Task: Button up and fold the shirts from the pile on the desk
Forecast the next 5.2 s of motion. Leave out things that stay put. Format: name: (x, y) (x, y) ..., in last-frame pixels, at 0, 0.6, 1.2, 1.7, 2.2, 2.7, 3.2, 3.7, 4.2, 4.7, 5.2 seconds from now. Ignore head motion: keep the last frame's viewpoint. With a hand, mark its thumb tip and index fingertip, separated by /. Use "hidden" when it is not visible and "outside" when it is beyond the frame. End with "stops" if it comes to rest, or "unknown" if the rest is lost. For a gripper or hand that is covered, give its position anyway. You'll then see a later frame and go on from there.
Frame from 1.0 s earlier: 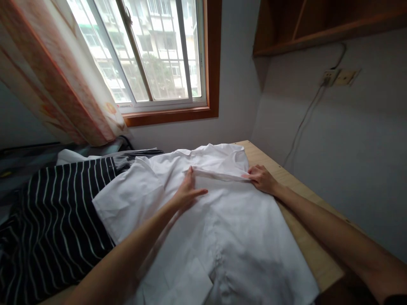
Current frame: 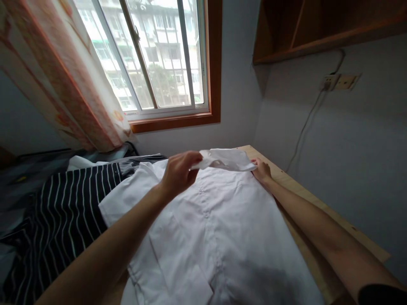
white button-up shirt: (210, 220) (206, 219) (203, 214) (204, 210) (208, 202) (205, 200) (199, 206) (205, 220) (206, 228) (206, 227) (208, 219)
left hand: (200, 163)/(201, 161) (198, 175)/(200, 174) (241, 162)/(241, 151) (240, 153)/(241, 155) (223, 143)/(225, 147) (246, 159)/(241, 151) (250, 166)/(244, 156) (205, 148)/(219, 156) (191, 212)/(207, 204) (211, 265)/(209, 223) (207, 287)/(218, 257)
right hand: (251, 166)/(251, 162) (231, 187)/(230, 161) (236, 237)/(217, 225) (241, 241)/(222, 233) (296, 127)/(282, 132) (323, 74)/(307, 85) (325, 68)/(295, 78) (268, 113)/(248, 121) (235, 249)/(219, 227) (259, 287)/(225, 233) (226, 204)/(222, 185)

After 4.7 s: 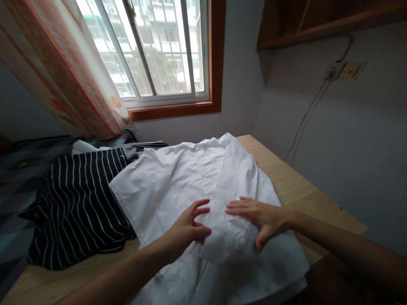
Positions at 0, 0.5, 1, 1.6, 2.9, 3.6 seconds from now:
left hand: (213, 234)/(210, 202) (209, 251)/(218, 229) (221, 269)/(232, 225) (216, 248)/(230, 234) (216, 248)/(231, 235) (217, 264)/(232, 233)
right hand: (253, 250)/(225, 211) (225, 187)/(222, 171) (222, 165)/(223, 156) (222, 148)/(227, 142) (231, 172)/(226, 160) (235, 157)/(235, 146)

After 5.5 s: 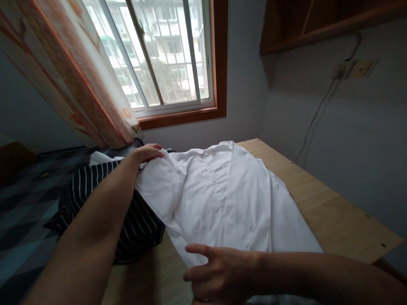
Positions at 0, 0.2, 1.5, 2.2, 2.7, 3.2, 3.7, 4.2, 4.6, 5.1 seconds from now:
white button-up shirt: (219, 212) (221, 212) (241, 209) (236, 208) (234, 203) (243, 213) (243, 213) (243, 212) (241, 205) (223, 211)
right hand: (193, 304)/(208, 304) (193, 299)/(205, 302) outside/(226, 292) (218, 179)/(215, 172) (214, 185)/(213, 176) (200, 283)/(193, 228) (248, 270)/(236, 225) (297, 237)/(301, 217) (306, 238)/(304, 218) unknown

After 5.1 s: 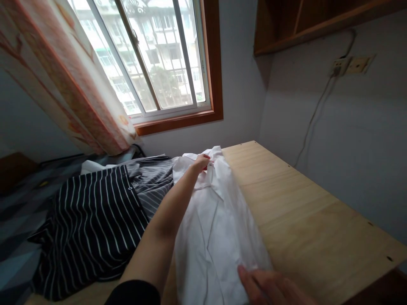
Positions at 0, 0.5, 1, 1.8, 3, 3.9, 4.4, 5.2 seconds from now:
white button-up shirt: (215, 220) (214, 218) (212, 206) (212, 208) (216, 235) (216, 235) (216, 235) hidden
left hand: (213, 163)/(212, 159) (220, 178)/(219, 172) (205, 163)/(207, 161) (215, 167)/(213, 158) (186, 191)/(189, 181) (194, 204)/(194, 185) outside unknown

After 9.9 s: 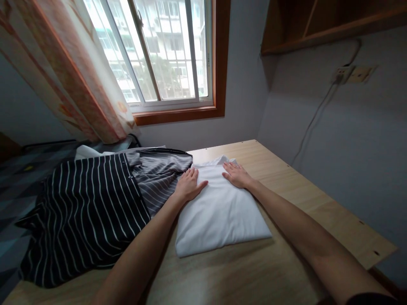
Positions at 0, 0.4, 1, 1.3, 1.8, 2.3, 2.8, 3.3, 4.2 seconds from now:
white button-up shirt: (218, 205) (218, 205) (218, 205) (218, 205) (223, 202) (251, 168) (257, 154) (259, 158) (259, 158)
left hand: (207, 181)/(198, 170) (202, 183)/(198, 173) (217, 247)/(212, 209) (209, 256)/(204, 214) (220, 249)/(214, 213) (259, 200)/(247, 180) (270, 178)/(256, 164) (268, 189)/(257, 172) (114, 180)/(116, 183)
right hand: (222, 173)/(222, 165) (234, 174)/(236, 165) (218, 237)/(213, 203) (233, 230)/(228, 201) (243, 242)/(232, 213) (274, 192)/(265, 179) (273, 166)/(273, 161) (273, 167)/(274, 160) (273, 175)/(271, 170)

